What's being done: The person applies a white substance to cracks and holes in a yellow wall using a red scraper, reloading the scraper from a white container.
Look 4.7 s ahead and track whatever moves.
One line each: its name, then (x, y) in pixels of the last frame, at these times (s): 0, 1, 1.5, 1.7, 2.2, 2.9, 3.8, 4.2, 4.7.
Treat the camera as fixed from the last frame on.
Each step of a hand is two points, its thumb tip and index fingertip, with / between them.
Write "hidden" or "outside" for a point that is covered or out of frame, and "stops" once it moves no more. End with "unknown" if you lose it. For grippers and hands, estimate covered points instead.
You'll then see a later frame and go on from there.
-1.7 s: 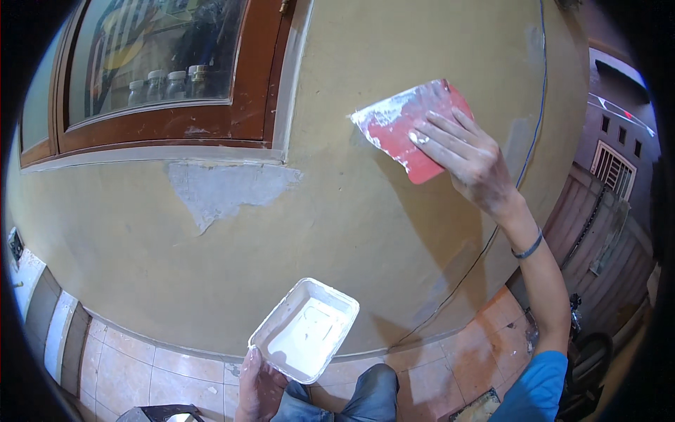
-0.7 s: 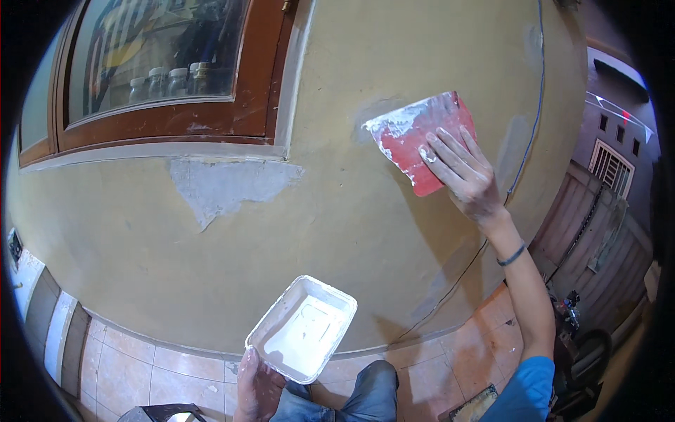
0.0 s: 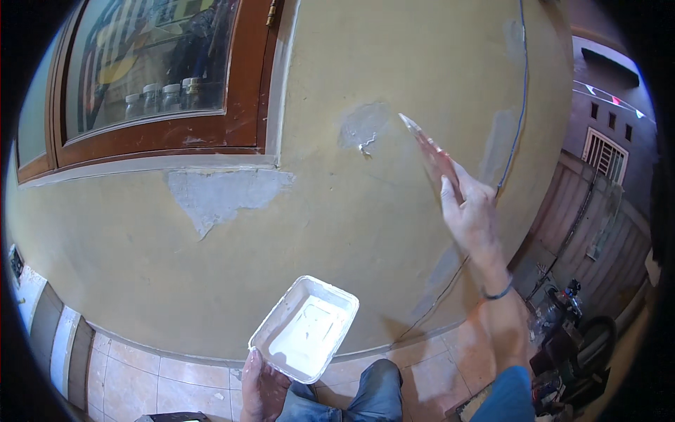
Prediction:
red plastic scraper: (435, 156) (393, 149) (393, 145) (385, 131) (405, 131) (398, 145) (409, 112) (393, 150) (392, 132)
white rectangular plastic container: (305, 328) (212, 337) (221, 330) (223, 329) (234, 328) (232, 328) (232, 329) (236, 327) (239, 325)
left hand: (250, 351)/(272, 338) (168, 367)/(186, 353) (174, 360)/(191, 346) (178, 358)/(195, 344) (185, 355)/(207, 342) (184, 356)/(203, 342) (183, 356)/(203, 344) (188, 353)/(208, 340) (194, 353)/(210, 340)
right hand: (443, 185)/(438, 168) (387, 171)/(384, 176) (381, 168)/(381, 180) (379, 166)/(386, 154) (393, 165)/(408, 140) (404, 170)/(408, 154) (422, 140)/(416, 114) (411, 175)/(401, 152) (417, 156)/(397, 147)

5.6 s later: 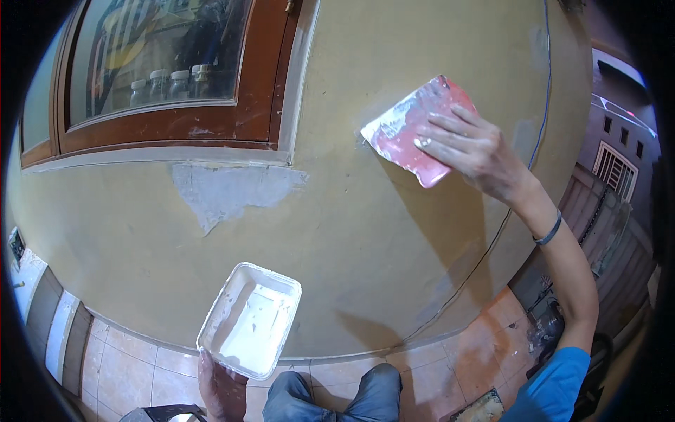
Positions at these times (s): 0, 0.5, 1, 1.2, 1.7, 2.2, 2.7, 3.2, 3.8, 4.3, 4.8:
red plastic scraper: (421, 129) (436, 121) (449, 145) (435, 119) (421, 146) (424, 151) (425, 133) (444, 151) (402, 165) (428, 160) (367, 150)
white rectangular plastic container: (250, 320) (258, 320) (260, 323) (262, 324) (261, 323) (264, 323) (271, 321) (284, 318) (227, 321) (209, 322) (202, 318)
left hand: (197, 351)/(216, 330) (204, 351)/(222, 330) (205, 354)/(223, 332) (206, 354)/(226, 332) (205, 354)/(225, 332) (207, 352)/(227, 330) (220, 347)/(237, 331) (231, 342)/(250, 324) (180, 351)/(196, 334) (162, 353)/(176, 338) (156, 349)/(170, 334)
right hand: (446, 154)/(428, 143) (464, 144)/(443, 128) (473, 164)/(451, 153) (463, 140)/(441, 126) (445, 168)/(428, 156) (450, 173)/(430, 158) (444, 164)/(427, 146) (474, 176)/(459, 155) (403, 202)/(408, 174) (423, 183)/(424, 202) (365, 189)/(376, 172)

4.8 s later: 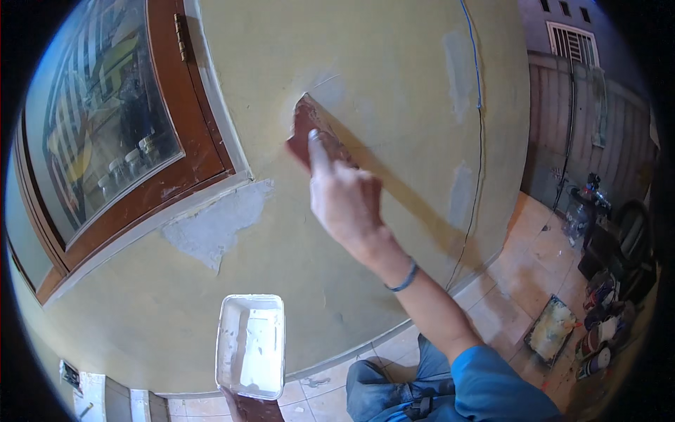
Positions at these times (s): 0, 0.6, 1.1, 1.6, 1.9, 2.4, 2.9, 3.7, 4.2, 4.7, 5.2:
red plastic scraper: (313, 134) (301, 135) (366, 80) (341, 143) (342, 130) (345, 155) (351, 165) (346, 107) (353, 122) (345, 107) (371, 75)
white rectangular plastic container: (251, 345) (259, 341) (259, 345) (260, 344) (255, 347) (260, 348) (260, 345) (262, 345) (262, 344) (273, 338) (274, 338)
left hand: (222, 389)/(231, 372) (227, 386)/(235, 368) (228, 392)/(235, 373) (230, 387)/(241, 369) (226, 390)/(238, 373) (229, 391)/(238, 374) (227, 387)/(237, 367) (228, 389)/(240, 365) (231, 390)/(244, 362) (239, 377)/(251, 362) (241, 384)/(254, 362)
right hand: (329, 168)/(331, 148) (315, 162)/(313, 135) (377, 100)/(376, 92) (361, 161)/(355, 146) (371, 145)/(359, 125) (376, 175)/(358, 157) (379, 171)/(359, 159) (379, 129)/(356, 109) (379, 125)/(357, 119) (367, 114)/(345, 109) (396, 91)/(379, 82)

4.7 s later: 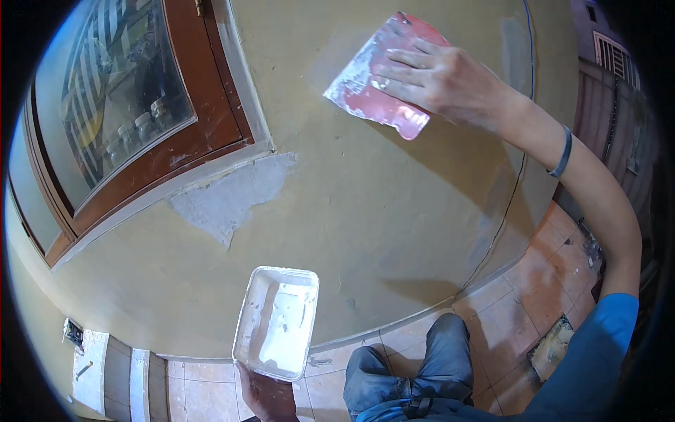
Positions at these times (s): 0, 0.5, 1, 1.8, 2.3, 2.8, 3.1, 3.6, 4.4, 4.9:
red plastic scraper: (386, 77) (421, 44) (321, 131) (357, 113) (390, 104) (382, 110) (422, 39) (355, 139) (369, 111) (345, 103)
left hand: (236, 361)/(251, 344) (238, 367)/(254, 344) (231, 369)/(247, 347) (230, 372)/(247, 350) (231, 373)/(247, 351) (231, 372)/(246, 352) (235, 368)/(250, 350) (233, 367)/(250, 344) (231, 369)/(245, 349) (231, 376)/(248, 353)
right hand: (411, 88)/(385, 79) (450, 68)/(430, 54) (357, 146)/(348, 121) (389, 112)/(381, 106) (406, 110)/(392, 103) (412, 115)/(419, 120) (443, 61)/(423, 42) (385, 153)/(372, 126) (391, 139)/(386, 106) (365, 125)/(352, 95)

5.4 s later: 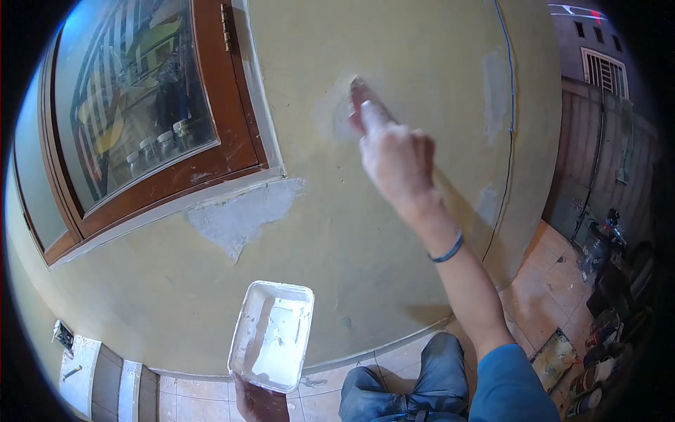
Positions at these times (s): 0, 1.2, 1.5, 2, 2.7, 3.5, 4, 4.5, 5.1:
red plastic scraper: (365, 108) (368, 146) (357, 152) (316, 168) (534, 348) (544, 315) (555, 163) (497, 126) (408, 64)
white rectangular plastic container: (271, 335) (270, 333) (268, 336) (269, 336) (367, 337) (359, 285) (259, 86) (210, 53) (84, 91)
left hand: (232, 374)/(247, 358) (233, 377)/(241, 357) (230, 379)/(239, 357) (229, 390)/(237, 368) (324, 350)/(341, 341) (296, 277)/(328, 295) (199, 127)/(243, 150) (138, 99)/(186, 131) (46, 154)/(85, 170)
right hand: (378, 130)/(376, 111) (380, 167)/(385, 148) (368, 169)/(368, 158) (334, 182)/(335, 164) (551, 347)/(548, 335) (555, 312)/(545, 310) (564, 163)/(560, 180) (510, 110)/(506, 127) (417, 42)/(422, 64)

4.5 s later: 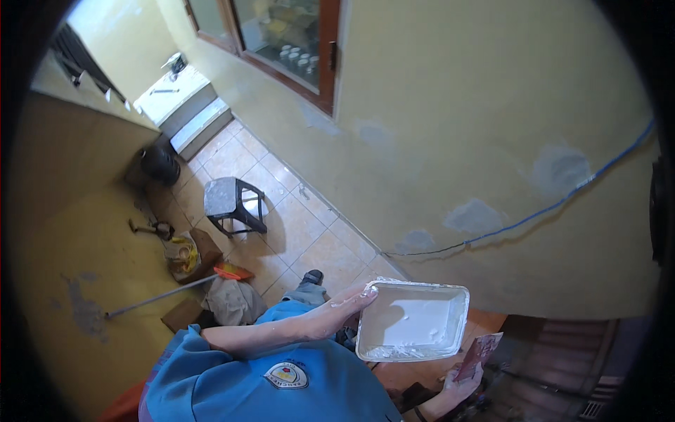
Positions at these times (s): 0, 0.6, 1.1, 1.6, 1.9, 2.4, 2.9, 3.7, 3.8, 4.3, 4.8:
red plastic scraper: (478, 357) (481, 339) (469, 375) (447, 385) (459, 331) (481, 302) (483, 306) (467, 313) (468, 321) (477, 304) (469, 304)
white rectangular plastic container: (412, 321) (339, 317) (360, 316) (383, 322) (380, 314) (344, 276) (407, 327) (417, 355) (418, 353) (409, 340) (409, 333)
left hand: (375, 290)/(388, 288) (290, 286)/(322, 285) (303, 271)/(330, 275) (345, 282)/(373, 282) (350, 288)/(372, 277) (330, 266)/(332, 235) (419, 344)/(422, 306) (427, 379)/(437, 344) (424, 387)/(428, 337) (411, 377)/(412, 320) (410, 374)/(411, 310)
right hand: (480, 368)/(478, 361) (483, 352)/(484, 343) (469, 392)/(474, 379) (445, 402)/(451, 392) (460, 342)/(464, 335) (473, 295)/(485, 308) (469, 295)/(484, 310) (449, 317)/(470, 316) (453, 321)/(474, 323) (460, 295)/(484, 308) (456, 305)/(460, 304)

